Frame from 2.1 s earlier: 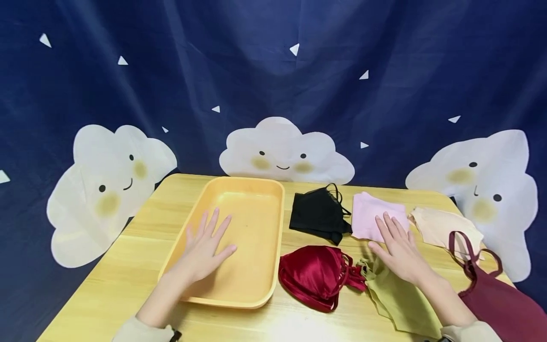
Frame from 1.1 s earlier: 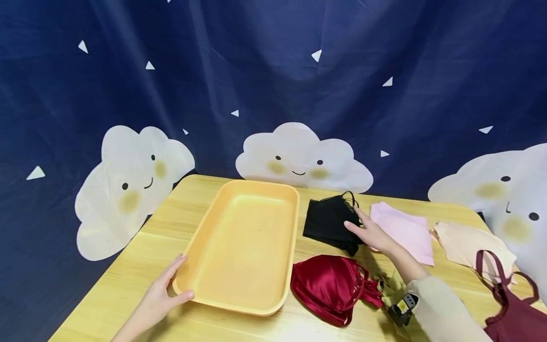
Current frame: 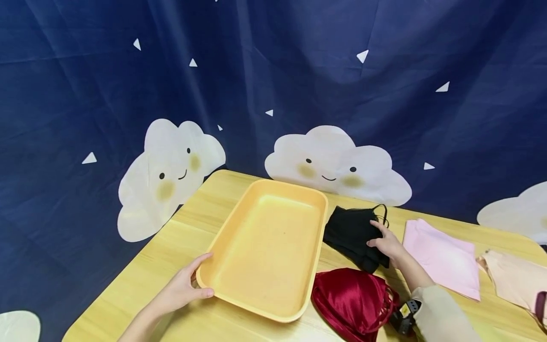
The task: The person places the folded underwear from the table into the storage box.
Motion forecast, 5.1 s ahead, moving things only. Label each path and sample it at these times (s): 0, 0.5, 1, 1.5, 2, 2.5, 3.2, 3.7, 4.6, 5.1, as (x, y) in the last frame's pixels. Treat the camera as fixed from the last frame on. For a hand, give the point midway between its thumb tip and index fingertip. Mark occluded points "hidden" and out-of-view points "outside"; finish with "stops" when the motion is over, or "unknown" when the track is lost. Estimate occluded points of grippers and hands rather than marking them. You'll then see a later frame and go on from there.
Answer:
black folded camisole bra: (355, 236) (353, 242) (352, 239) (350, 224) (289, 229) (278, 219) (282, 220) (280, 225) (293, 234) (293, 234)
right hand: (370, 233) (357, 226) (355, 221) (360, 203) (300, 213) (289, 208) (289, 215) (293, 213) (419, 222) unknown

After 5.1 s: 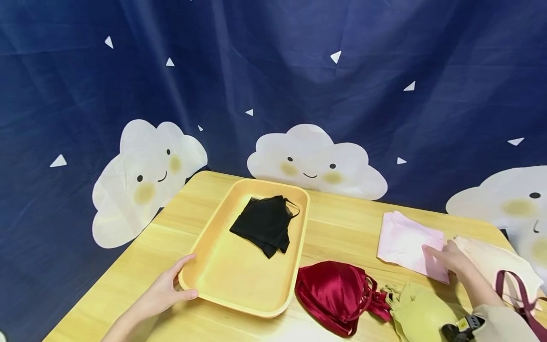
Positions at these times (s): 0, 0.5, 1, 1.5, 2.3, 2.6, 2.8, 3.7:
pink folded underwear: (408, 242) (406, 238) (386, 214) (332, 196) (269, 212) (263, 210) (260, 213) hidden

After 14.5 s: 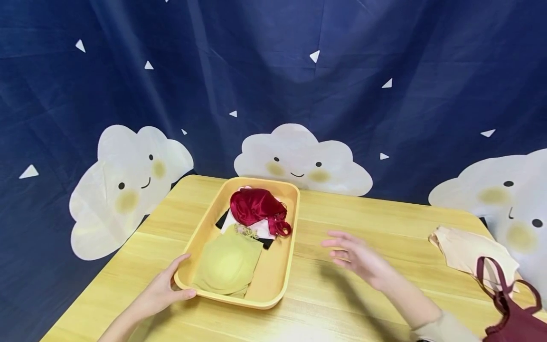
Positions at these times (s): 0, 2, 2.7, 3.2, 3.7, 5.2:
maroon bra with straps: (518, 325) (471, 325) (389, 296) (364, 287) (356, 279) (252, 241)
right hand: (328, 239) (485, 311) (395, 279) (371, 269) (372, 255) (267, 215)

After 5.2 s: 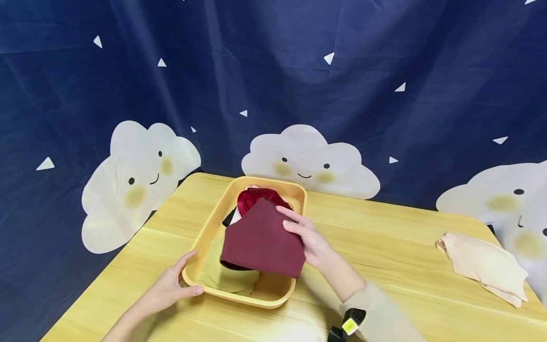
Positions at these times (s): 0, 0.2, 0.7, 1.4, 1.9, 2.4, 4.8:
maroon bra with straps: (262, 240) (247, 241) (238, 256) (232, 264) stops
cream folded underwear: (485, 265) (485, 265) (485, 265) (485, 265) (485, 265) (485, 265) (459, 260)
right hand: (277, 215) (262, 216) (249, 232) (240, 248) (255, 243) (316, 218) (477, 249)

